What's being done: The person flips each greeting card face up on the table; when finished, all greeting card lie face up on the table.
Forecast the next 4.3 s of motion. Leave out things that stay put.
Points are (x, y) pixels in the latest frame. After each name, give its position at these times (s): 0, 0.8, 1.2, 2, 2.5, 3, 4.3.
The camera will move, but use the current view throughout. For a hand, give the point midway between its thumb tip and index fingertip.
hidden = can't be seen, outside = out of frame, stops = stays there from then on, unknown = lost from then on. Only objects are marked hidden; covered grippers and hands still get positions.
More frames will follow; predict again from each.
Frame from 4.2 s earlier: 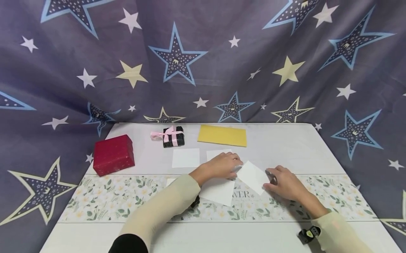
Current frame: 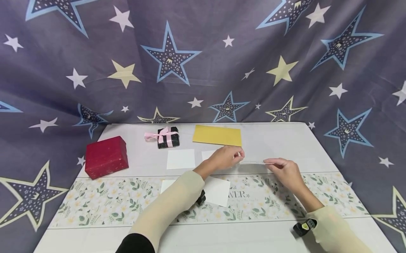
left hand: (238, 157) (240, 156) (240, 157) (240, 158) (240, 159) (237, 160) (203, 165)
right hand: (261, 163) (261, 155) (258, 155) (256, 156) (256, 157) (255, 155) (222, 155)

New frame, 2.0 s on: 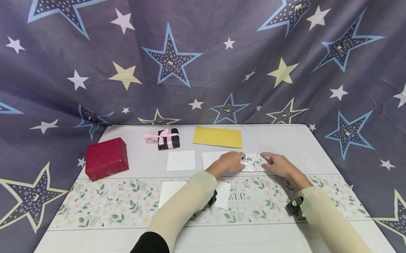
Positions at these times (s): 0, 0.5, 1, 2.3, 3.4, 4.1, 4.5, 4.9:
left hand: (241, 160) (240, 160) (237, 162) (203, 166) (199, 156) (200, 154) (204, 156) (208, 161)
right hand: (257, 158) (257, 159) (255, 157) (223, 157) (222, 153) (226, 152) (226, 154) (226, 156)

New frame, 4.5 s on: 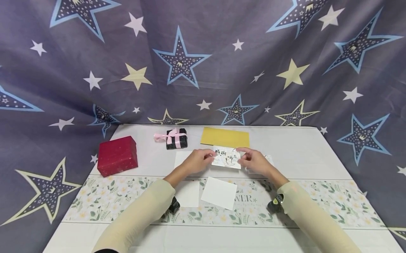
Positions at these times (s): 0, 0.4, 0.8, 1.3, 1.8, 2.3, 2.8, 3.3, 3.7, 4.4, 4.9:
white greeting card: (219, 193) (219, 193) (219, 193) (219, 193) (219, 193) (219, 193) (219, 193) (219, 193) (220, 193) (221, 184) (223, 174)
left hand: (211, 156) (215, 161) (215, 163) (215, 164) (210, 166) (208, 180) (206, 187) (207, 187) (206, 187) (206, 175) (207, 171)
right hand: (233, 155) (233, 157) (232, 159) (232, 160) (231, 161) (228, 175) (230, 187) (230, 188) (231, 188) (231, 179) (235, 170)

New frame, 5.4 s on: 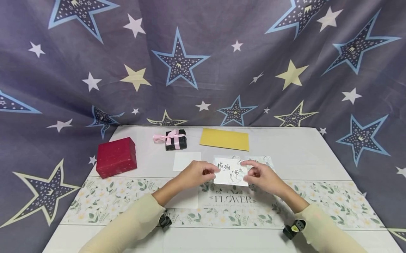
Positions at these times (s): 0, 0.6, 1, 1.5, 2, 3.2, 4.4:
white greeting card: (231, 171) (248, 183) (259, 188) (269, 191) stops
left hand: (213, 174) (233, 183) (243, 187) (252, 190) (254, 193) (242, 188) (178, 183)
right hand: (237, 172) (252, 179) (263, 183) (271, 186) (272, 187) (260, 178) (206, 181)

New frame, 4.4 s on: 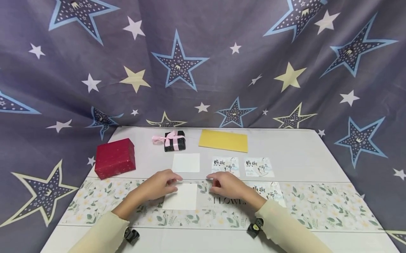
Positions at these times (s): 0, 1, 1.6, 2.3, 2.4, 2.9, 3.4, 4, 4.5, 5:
white greeting card: (181, 196) (181, 196) (180, 195) (183, 183) (184, 182) (189, 176) (201, 179) (218, 187) (229, 192) (229, 194)
left hand: (176, 184) (169, 197) (170, 197) (163, 184) (164, 182) (171, 174) (186, 178) (204, 183) (214, 189) (215, 190)
right hand: (204, 182) (193, 189) (189, 188) (194, 186) (194, 186) (199, 176) (207, 177) (222, 182) (232, 188) (232, 190)

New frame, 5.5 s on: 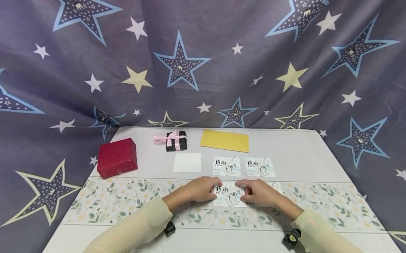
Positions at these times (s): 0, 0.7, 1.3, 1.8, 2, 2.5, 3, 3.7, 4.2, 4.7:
white greeting card: (187, 162) (187, 162) (187, 162) (188, 163) (188, 163) (188, 162) (187, 157) (191, 152) (194, 158) (194, 164)
left hand: (215, 191) (195, 169) (176, 163) (176, 164) (176, 164) (176, 164) (172, 155) (174, 147) (180, 157) (182, 162)
right hand: (232, 190) (225, 167) (203, 156) (197, 158) (198, 161) (195, 155) (193, 156) (201, 147) (199, 152) (197, 160)

